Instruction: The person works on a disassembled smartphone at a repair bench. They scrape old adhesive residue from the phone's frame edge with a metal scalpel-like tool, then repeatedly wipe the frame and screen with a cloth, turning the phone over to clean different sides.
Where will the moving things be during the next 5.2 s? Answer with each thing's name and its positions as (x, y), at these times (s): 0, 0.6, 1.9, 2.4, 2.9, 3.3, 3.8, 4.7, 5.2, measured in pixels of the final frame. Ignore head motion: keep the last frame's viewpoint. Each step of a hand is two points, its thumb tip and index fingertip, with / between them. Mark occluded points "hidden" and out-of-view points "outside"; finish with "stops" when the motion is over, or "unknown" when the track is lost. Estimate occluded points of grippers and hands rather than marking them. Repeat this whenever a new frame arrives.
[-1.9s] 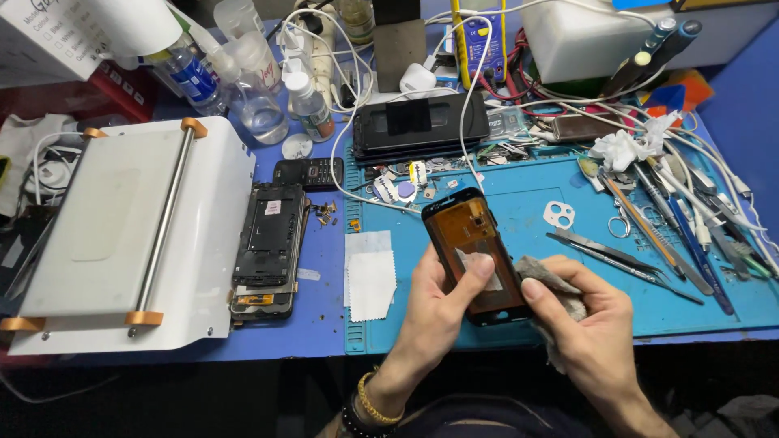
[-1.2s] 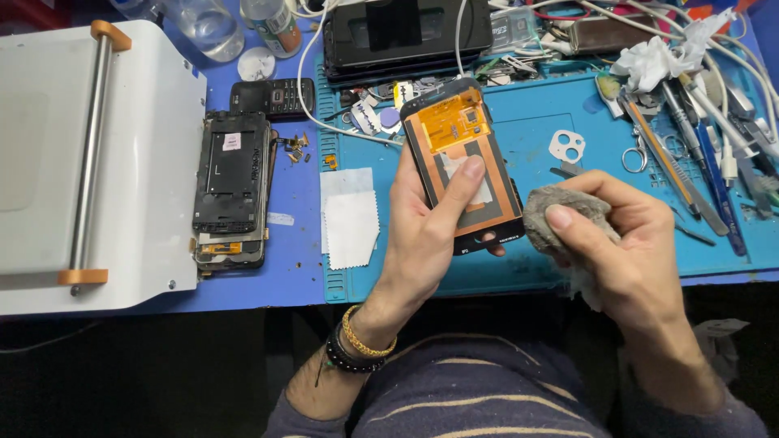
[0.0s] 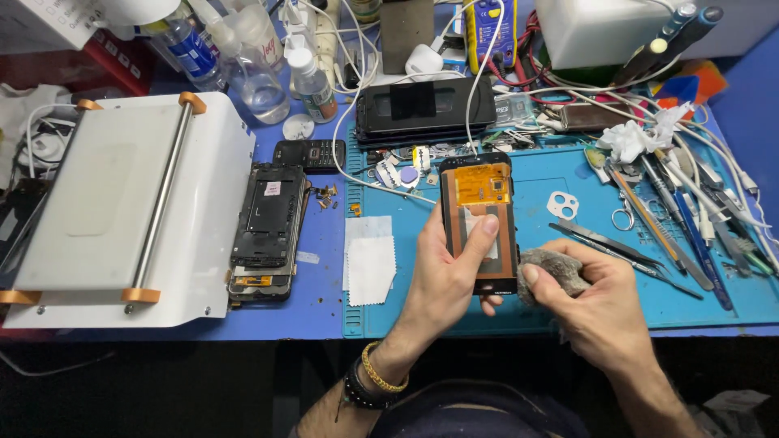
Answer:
phone screen assembly with orange circuit: (478, 224) (456, 210) (462, 224) (471, 228) (478, 228) (455, 207) (474, 220) (482, 225) (482, 232)
dirty gray cloth: (554, 274) (548, 288) (543, 277) (546, 272) (555, 258) (565, 279) (555, 253) (555, 246) (547, 235)
left hand: (491, 220)/(493, 210) (469, 209)/(471, 194) (481, 223)/(479, 212) (486, 225)/(484, 210) (486, 224)/(486, 214) (457, 201)/(464, 189) (481, 218)/(481, 204) (489, 223)/(489, 209) (492, 229)/(492, 217)
right hand: (527, 274)/(526, 271) (532, 278)/(523, 274) (521, 263)/(526, 274) (523, 259)/(530, 273) (522, 255)/(528, 267) (533, 275)/(539, 285) (529, 242)/(533, 252) (535, 233)/(537, 243) (525, 222)/(527, 228)

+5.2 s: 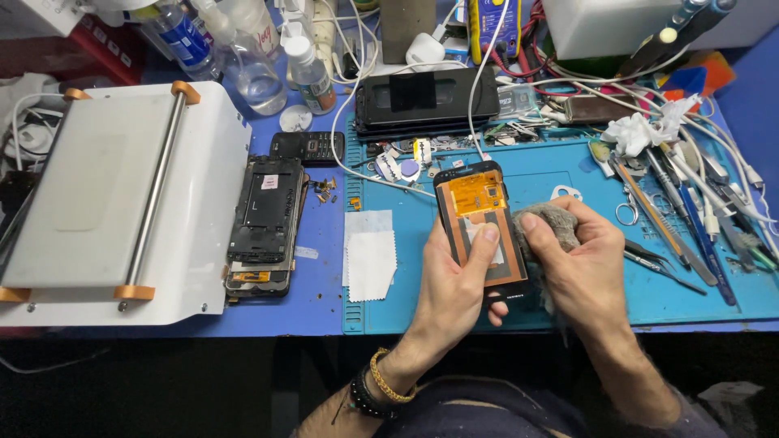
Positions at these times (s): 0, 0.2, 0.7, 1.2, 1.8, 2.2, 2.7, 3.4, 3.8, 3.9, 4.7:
phone screen assembly with orange circuit: (482, 230) (481, 228) (449, 213) (467, 219) (477, 226) (485, 228) (492, 234) (488, 240) (447, 212) (452, 215) (483, 231)
dirty gray cloth: (548, 234) (551, 232) (612, 232) (550, 245) (544, 236) (551, 250) (550, 257) (545, 248) (554, 234) (543, 240) (537, 281)
left hand: (493, 228)/(492, 215) (492, 226)/(492, 215) (458, 212)/(460, 200) (470, 214)/(477, 201) (489, 225)/(484, 204) (496, 228)/(495, 209) (493, 226)/(505, 227) (490, 230)/(505, 239) (448, 204)/(456, 199) (453, 206)/(461, 200) (493, 229)/(491, 216)
right hand: (526, 220)/(527, 226) (529, 217)/(531, 223) (609, 201)/(605, 208) (551, 225)/(543, 222) (533, 225)/(528, 220) (534, 233)/(516, 235) (535, 232)/(509, 238) (530, 241)/(526, 235) (533, 244)/(568, 210) (527, 249)/(563, 209) (527, 232)/(514, 240)

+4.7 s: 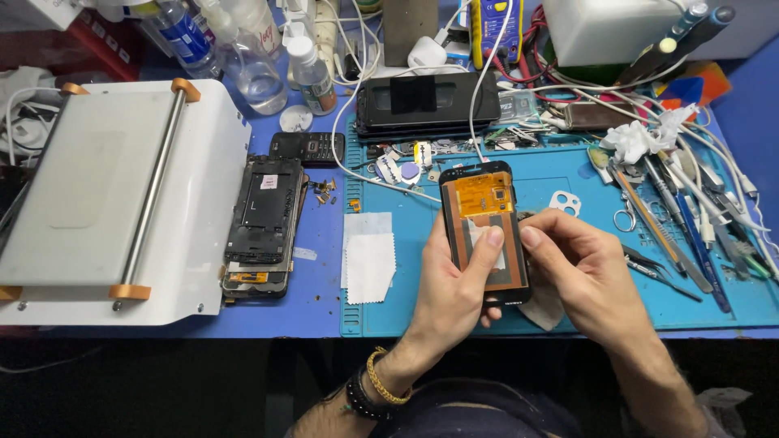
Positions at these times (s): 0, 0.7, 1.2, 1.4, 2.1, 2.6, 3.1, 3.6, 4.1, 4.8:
phone screen assembly with orange circuit: (484, 234) (474, 228) (472, 228) (468, 229) (479, 232) (490, 243) (484, 247) (475, 245) (474, 238) (489, 244)
dirty gray cloth: (543, 298) (543, 298) (538, 277) (571, 262) (643, 236) (542, 235) (543, 242) (565, 228) (565, 230) (545, 240)
left hand: (495, 232)/(492, 219) (476, 228)/(480, 208) (472, 230)/(471, 210) (468, 231)/(469, 206) (478, 234)/(481, 202) (493, 242)/(493, 212) (499, 235)/(492, 208) (480, 226)/(482, 198) (479, 222)/(479, 199) (501, 227)/(495, 200)
right hand: (528, 235)/(515, 243) (546, 242)/(548, 222) (532, 278)/(538, 259) (588, 259)/(602, 243) (715, 237)/(712, 207) (547, 208)/(541, 196) (569, 215)/(544, 207) (595, 208)/(593, 187) (601, 207)/(576, 200) (551, 210)/(535, 203)

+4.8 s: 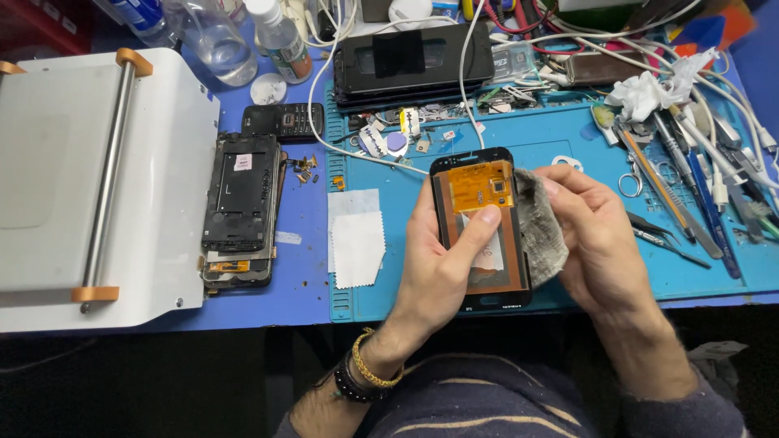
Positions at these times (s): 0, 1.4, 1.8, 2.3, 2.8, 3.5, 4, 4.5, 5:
phone screen assembly with orange circuit: (481, 229) (491, 244) (493, 250) (491, 247) (478, 236) (494, 250) (493, 250) (486, 244) (482, 239)
dirty gray cloth: (540, 229) (537, 248) (539, 246) (538, 241) (529, 252) (540, 240) (539, 239) (534, 244) (532, 251)
left hand: (493, 210)/(486, 180) (509, 225)/(498, 188) (509, 228)/(498, 194) (508, 228)/(496, 184) (493, 217)/(483, 190) (509, 228)/(496, 188) (509, 229)/(496, 186) (503, 223)/(490, 192) (502, 223)/(490, 188)
right hand: (547, 188)/(530, 181) (533, 197)/(529, 200) (534, 197)/(531, 202) (529, 196)/(527, 200) (523, 204)/(522, 208) (533, 196)/(532, 201) stops

